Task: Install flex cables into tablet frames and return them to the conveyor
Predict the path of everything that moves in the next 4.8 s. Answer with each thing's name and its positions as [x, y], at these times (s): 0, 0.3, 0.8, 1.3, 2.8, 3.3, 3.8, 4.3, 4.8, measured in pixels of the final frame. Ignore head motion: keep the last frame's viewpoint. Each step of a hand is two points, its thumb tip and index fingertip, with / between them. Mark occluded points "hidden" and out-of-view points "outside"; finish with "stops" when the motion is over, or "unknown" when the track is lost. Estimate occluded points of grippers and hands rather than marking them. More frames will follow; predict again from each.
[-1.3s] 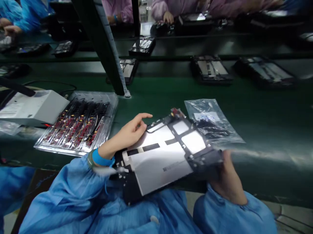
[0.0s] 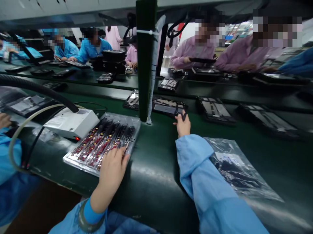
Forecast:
black tweezers: hidden [182, 152] [183, 173] [178, 177] hidden outside [289, 217] [302, 228] [227, 203]
thin black flex cable: hidden hidden [121, 151] [127, 165] [146, 170] [163, 169] [180, 168] [175, 170] [198, 192]
left hand: [128, 154]/[125, 149] [126, 154]/[124, 147] [125, 156]/[122, 148] [129, 164]/[128, 163] [151, 180]/[154, 183] [164, 175]/[162, 185] [191, 183]/[187, 176] [184, 179]/[185, 174] [214, 213]/[201, 202]

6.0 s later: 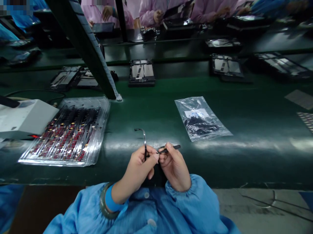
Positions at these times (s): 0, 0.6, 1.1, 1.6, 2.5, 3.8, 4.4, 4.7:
black tweezers: [169, 150] [165, 150] [164, 150] [165, 149] [6, 204] [122, 148] [180, 133] [186, 122]
thin black flex cable: [145, 143] [144, 143] [144, 143] [146, 142] hidden [103, 149] hidden hidden
right hand: [167, 144]/[165, 148] [163, 144]/[161, 148] [162, 144]/[160, 149] [165, 143]/[162, 147] outside [111, 147]/[117, 146] [176, 124]/[181, 128] [183, 115]/[187, 120]

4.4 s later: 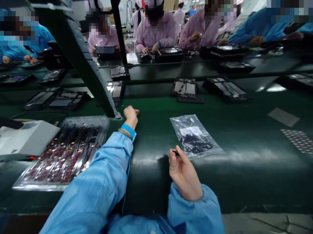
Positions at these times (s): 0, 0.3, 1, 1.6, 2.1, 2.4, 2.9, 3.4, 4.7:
black tablet frame with silver panel: [115, 90] [119, 90] [138, 88] [151, 178] [147, 178] stops
black tweezers: [176, 153] [181, 142] [180, 147] [228, 170] [163, 147] [162, 147] [150, 162] [129, 188] [201, 167]
thin black flex cable: hidden hidden hidden hidden [114, 182] [118, 166] [131, 165] [122, 172] hidden
black foam pad: hidden hidden [140, 94] [156, 208] [152, 211] stops
right hand: [172, 144]/[177, 149] [178, 135]/[182, 140] [177, 138]/[182, 144] [228, 156]/[225, 164] [152, 143]/[156, 146] [150, 145]/[155, 147] [138, 158]/[137, 155] [128, 176]/[121, 170] [183, 156]/[184, 151]

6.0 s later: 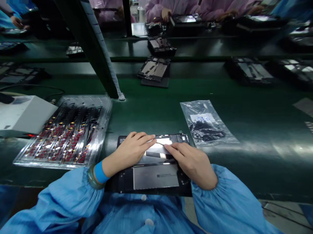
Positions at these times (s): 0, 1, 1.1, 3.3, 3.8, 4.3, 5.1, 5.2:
black tablet frame with silver panel: [154, 162] [154, 162] [154, 162] [130, 146] [132, 146] [160, 166] [133, 70] [133, 70]
black tweezers: hidden hidden hidden [206, 182] [204, 182] [215, 164] [179, 91] [174, 98]
black foam pad: [156, 192] [156, 192] [156, 192] [169, 168] [168, 168] [191, 176] [162, 86] [139, 89]
left hand: [145, 147]/[156, 141] [146, 147]/[156, 142] [146, 147]/[157, 142] [159, 159]/[152, 164] [160, 160]/[155, 164] [144, 133]/[144, 134] [95, 143]/[94, 140] [94, 142]/[94, 140]
right hand: [175, 151]/[165, 145] [175, 146]/[167, 142] [175, 147]/[167, 142] [189, 178]/[181, 162] [187, 178]/[181, 162] [208, 160]/[191, 160] [171, 86]/[169, 89] [165, 96]/[163, 98]

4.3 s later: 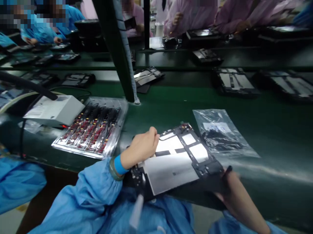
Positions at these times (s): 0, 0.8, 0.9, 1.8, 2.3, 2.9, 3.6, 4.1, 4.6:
black tablet frame with silver panel: [172, 160] [145, 82] stops
black tweezers: [227, 172] [192, 98] [187, 104] [128, 131] [145, 127] [148, 129] [146, 141] [145, 157] [112, 176]
thin black flex cable: hidden hidden hidden [115, 131] [129, 123] [121, 140] [114, 155] [122, 167] hidden
black foam pad: [201, 182] [176, 92] [153, 94] stops
left hand: [156, 134]/[156, 135] [112, 138]/[111, 135] [111, 137]/[111, 135] [113, 131]/[114, 131] [131, 130]/[132, 130] [127, 136]/[126, 125] [118, 164]/[120, 165] [125, 171]/[129, 168] [132, 153]/[136, 154]
right hand: [220, 166]/[202, 166] [185, 93]/[183, 95] [178, 102]/[176, 104] [120, 130]/[118, 125] [133, 125]/[132, 124] [141, 130]/[140, 128] [127, 157]/[120, 155] [140, 152]/[136, 153] [99, 172]/[95, 174]

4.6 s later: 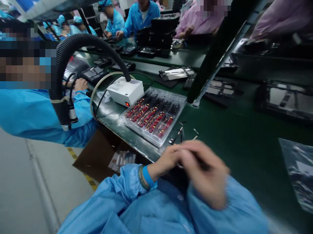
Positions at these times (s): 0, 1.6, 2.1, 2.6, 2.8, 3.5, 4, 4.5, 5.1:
black tablet frame with silver panel: [289, 101] hidden hidden [228, 206] stops
black tweezers: [202, 162] outside outside outside outside outside [311, 208] [294, 188] outside
thin black flex cable: hidden hidden hidden [208, 151] [246, 190] [262, 187] [254, 186] [231, 158] [260, 179]
right hand: [182, 152]/[177, 152] outside outside outside outside outside/[302, 210] outside/[296, 206] [266, 174]/[270, 180] [300, 182]/[274, 175]

